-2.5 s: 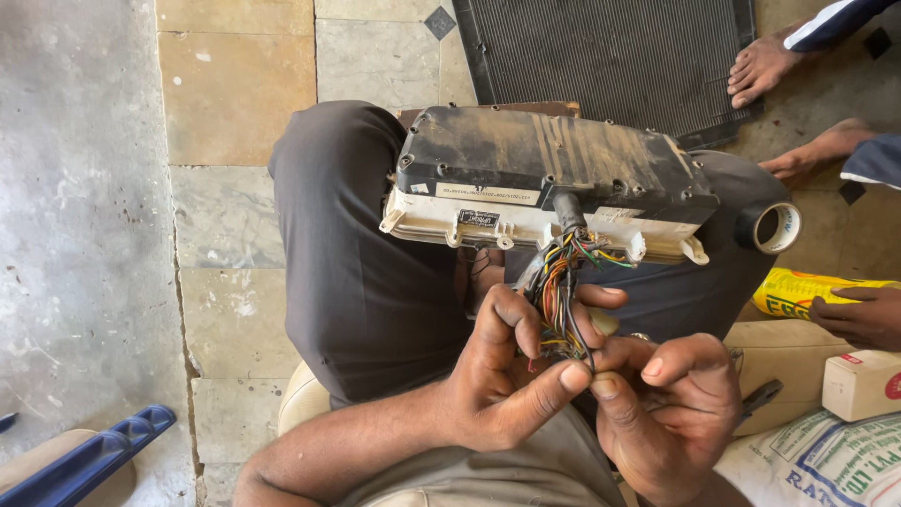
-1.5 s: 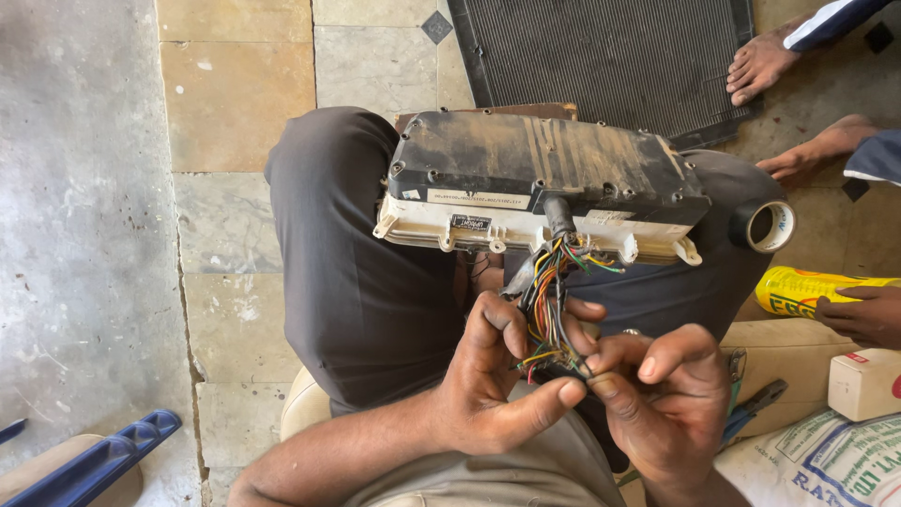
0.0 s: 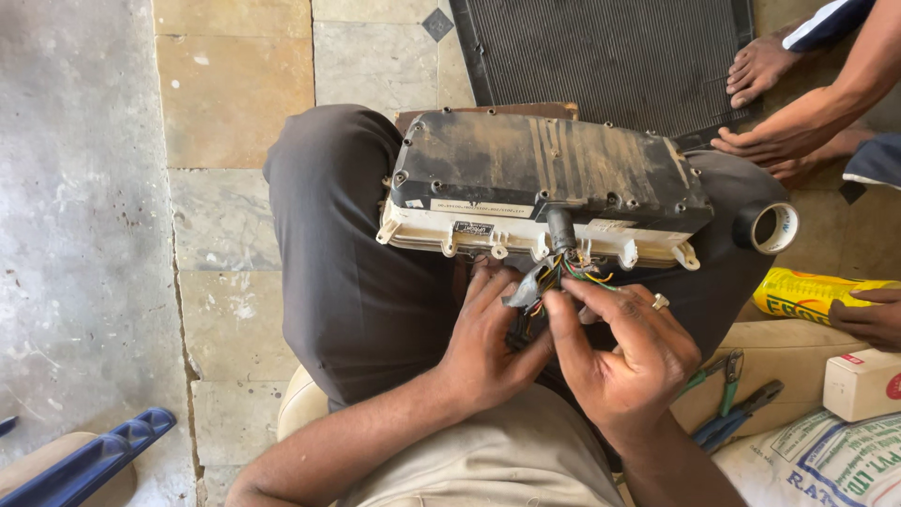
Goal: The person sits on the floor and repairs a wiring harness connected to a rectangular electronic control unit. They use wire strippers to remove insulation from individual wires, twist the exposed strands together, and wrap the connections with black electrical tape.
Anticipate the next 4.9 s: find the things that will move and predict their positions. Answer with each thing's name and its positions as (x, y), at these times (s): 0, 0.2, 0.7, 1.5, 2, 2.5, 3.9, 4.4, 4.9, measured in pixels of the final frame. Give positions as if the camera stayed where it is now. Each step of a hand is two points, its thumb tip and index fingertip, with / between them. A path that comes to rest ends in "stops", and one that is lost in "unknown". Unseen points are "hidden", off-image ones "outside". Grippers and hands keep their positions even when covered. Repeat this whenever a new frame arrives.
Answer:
multicolored wiring harness: (543, 290) (541, 293) (538, 303) (549, 310) (549, 312) (551, 308) (547, 309) stops
left hand: (552, 333)/(548, 291) (554, 333)/(548, 292) (540, 353)/(556, 339) (581, 372)/(578, 344) (579, 369)/(578, 353) (579, 354)/(578, 347) stops
right hand: (553, 300)/(574, 279) (565, 289)/(576, 279) (588, 322)/(600, 296) (596, 367)/(614, 364) (593, 371)/(598, 381) (590, 365)/(597, 367) (575, 362)/(581, 342) (590, 351)/(600, 340) (594, 348)/(605, 341)

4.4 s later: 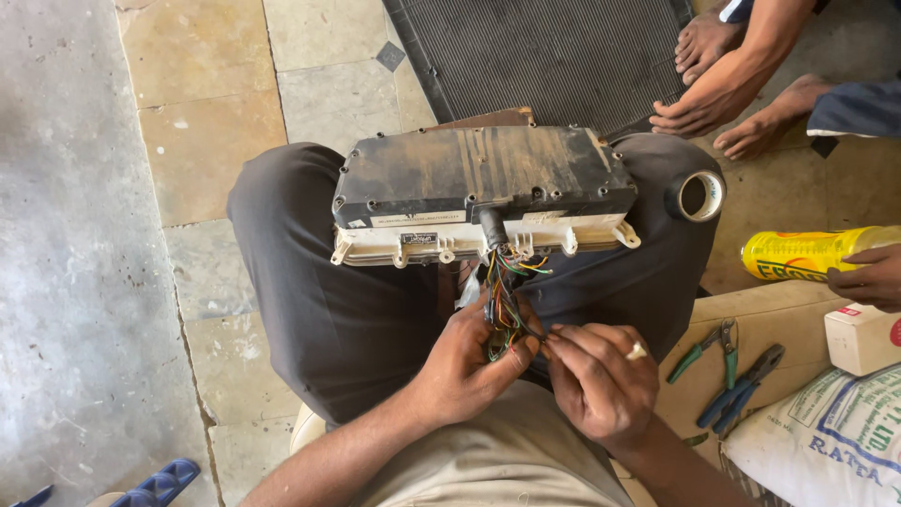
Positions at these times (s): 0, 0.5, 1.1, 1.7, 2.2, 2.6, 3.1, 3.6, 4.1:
multicolored wiring harness: (504, 306) (500, 304) (500, 305) (498, 303) (501, 305) (494, 301) (487, 296) (496, 302) (495, 305)
left hand: (527, 348)/(527, 343) (529, 346)/(528, 342) (527, 345)/(524, 344) (526, 342)/(521, 339) (524, 343)/(520, 338) (521, 341)/(517, 338) (521, 336)/(522, 331) (532, 354)/(542, 356) (536, 351)/(542, 352)
right hand: (556, 346)/(562, 334) (556, 343)/(559, 333) (555, 339)/(563, 322) (553, 338)/(556, 318) (535, 362)/(535, 340) (542, 341)/(555, 330) (696, 316)/(669, 333) (715, 390)/(727, 411) (716, 379)/(726, 390)

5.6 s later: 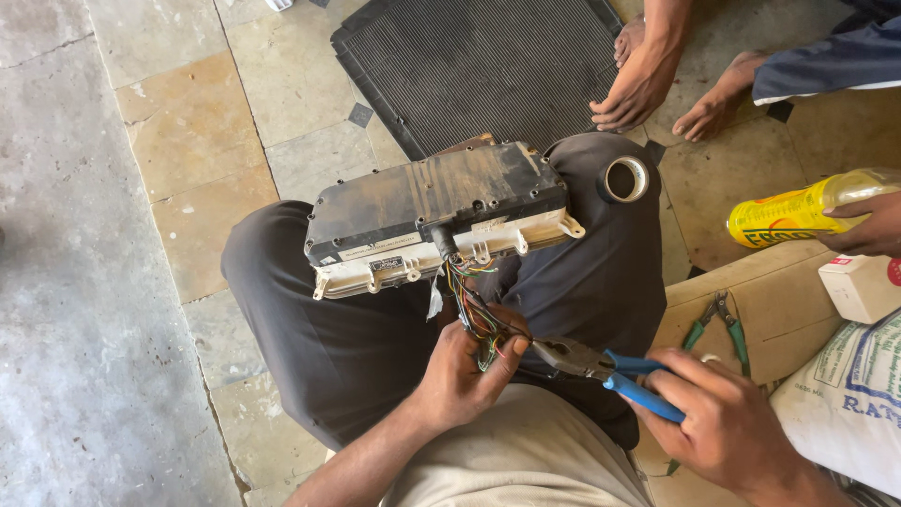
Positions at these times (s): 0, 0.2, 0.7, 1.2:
blue-handled pliers: (614, 373) (621, 399) (749, 304) (732, 346)
left hand: (523, 343)/(520, 339) (522, 346)/(522, 342) (512, 356)/(518, 348) (494, 358)/(496, 335)
right hand: (639, 403)/(665, 398) (640, 426)/(658, 443) (723, 330)/(738, 333) (618, 314)/(625, 296)

